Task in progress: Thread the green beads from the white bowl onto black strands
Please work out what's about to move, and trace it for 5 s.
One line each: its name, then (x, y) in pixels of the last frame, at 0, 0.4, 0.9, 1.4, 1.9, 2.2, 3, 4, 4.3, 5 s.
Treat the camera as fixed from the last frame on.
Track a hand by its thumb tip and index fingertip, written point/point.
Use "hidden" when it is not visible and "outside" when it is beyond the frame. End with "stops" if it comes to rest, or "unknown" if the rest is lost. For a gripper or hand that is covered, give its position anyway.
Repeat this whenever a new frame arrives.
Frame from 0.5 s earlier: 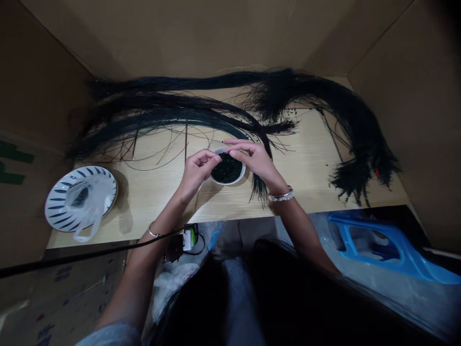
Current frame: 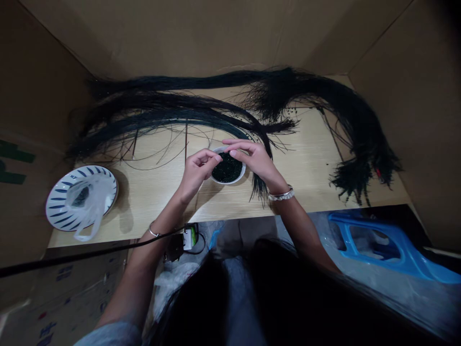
left hand: (223, 156)/(220, 162) (223, 157)/(220, 162) (224, 157)/(221, 163) (224, 157)/(220, 163) (224, 157)/(220, 164) (225, 158)/(221, 164) (227, 159)/(223, 165) (225, 158)/(222, 161) (220, 162)/(223, 156) (212, 146)/(223, 155)
right hand: (228, 152)/(223, 151) (228, 152)/(223, 152) (227, 154)/(224, 153) (228, 154)/(223, 153) (227, 155)/(224, 154) (229, 156)/(225, 155) (225, 158)/(226, 160) (224, 156)/(222, 159) (227, 151)/(227, 156) (233, 144)/(232, 150)

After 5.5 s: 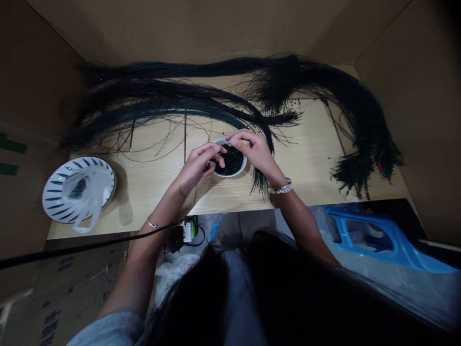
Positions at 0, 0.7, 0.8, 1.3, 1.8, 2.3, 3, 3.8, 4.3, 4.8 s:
small green bead: hidden hidden hidden hidden (226, 154) (230, 143) stops
right hand: (229, 140)/(229, 147) (227, 141)/(227, 147) (233, 134)/(228, 142) (228, 157)/(224, 153) (228, 155)/(226, 155) (230, 143)/(228, 142) stops

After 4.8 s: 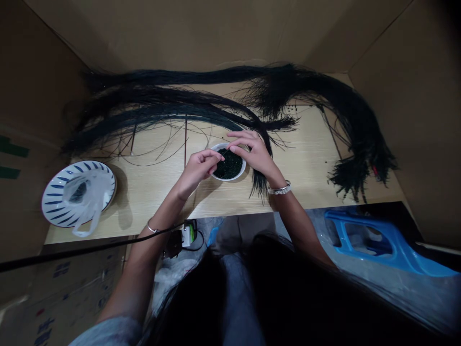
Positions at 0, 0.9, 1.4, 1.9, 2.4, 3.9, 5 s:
right hand: (228, 147)/(226, 149) (229, 147)/(228, 152) (229, 147)/(228, 152) (229, 149)/(228, 152) (229, 148)/(228, 152) (227, 151)/(227, 154) (223, 157)/(224, 158)

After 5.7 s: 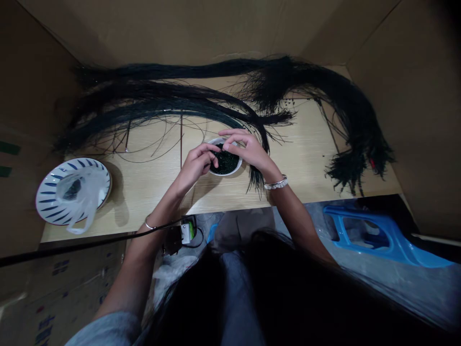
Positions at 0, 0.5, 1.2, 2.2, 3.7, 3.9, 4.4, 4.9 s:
left hand: (214, 159)/(220, 152) (221, 152)/(220, 155) (216, 153)/(215, 154) stops
right hand: (221, 146)/(223, 150) (221, 147)/(222, 150) (225, 156)/(225, 158) (226, 146)/(226, 146) stops

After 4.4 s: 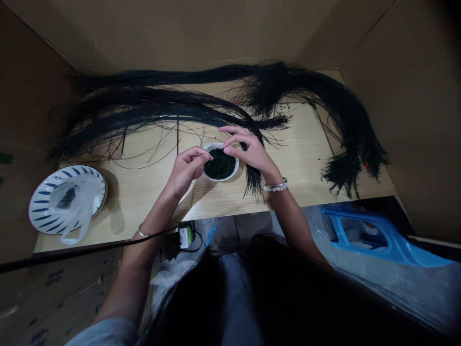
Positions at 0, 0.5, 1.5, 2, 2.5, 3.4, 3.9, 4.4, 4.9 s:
thin black strand: (212, 158) (212, 157) (212, 157) (212, 158) (212, 159) (212, 160) (213, 161) (216, 157) (219, 151)
small green bead: (223, 149) (223, 149) (223, 148) (221, 148) (221, 148) (220, 150) (214, 158) (218, 154) hidden
left hand: (211, 156)/(210, 160) (210, 157)/(210, 160) (210, 156)/(210, 160) (211, 157)/(210, 161) (211, 160)/(211, 162) (211, 161)/(210, 163) (213, 161)/(212, 163) (217, 157)/(212, 163) (210, 164)/(220, 159)
right hand: (222, 151)/(224, 151) (222, 152)/(224, 151) (222, 151)/(224, 151) (221, 150)/(221, 150) (223, 151)/(222, 149) (221, 154)/(220, 151) (215, 162)/(215, 161) (217, 155)/(218, 159) (224, 145)/(224, 148)

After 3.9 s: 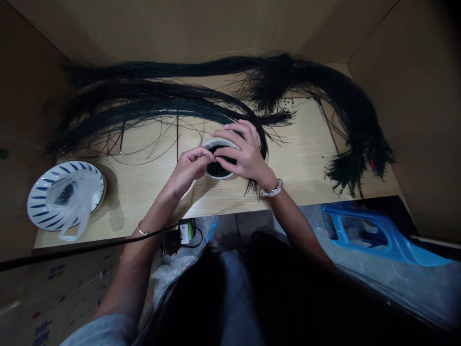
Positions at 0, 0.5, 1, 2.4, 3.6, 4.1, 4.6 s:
thin black strand: (214, 158) (217, 154) (221, 148) (222, 141) (219, 141) (216, 138) (213, 145)
left hand: (214, 159)/(213, 160) (218, 154)/(213, 160) (211, 161)/(221, 156) (205, 167)/(218, 145) (214, 161)/(209, 129) (217, 158)/(194, 123) (213, 158)/(207, 131)
right hand: (216, 159)/(216, 157) (218, 152)/(219, 156) (225, 141)/(225, 145) (231, 135)/(231, 141) (235, 128)/(234, 134) (230, 131)/(222, 131) (220, 144)/(218, 154)

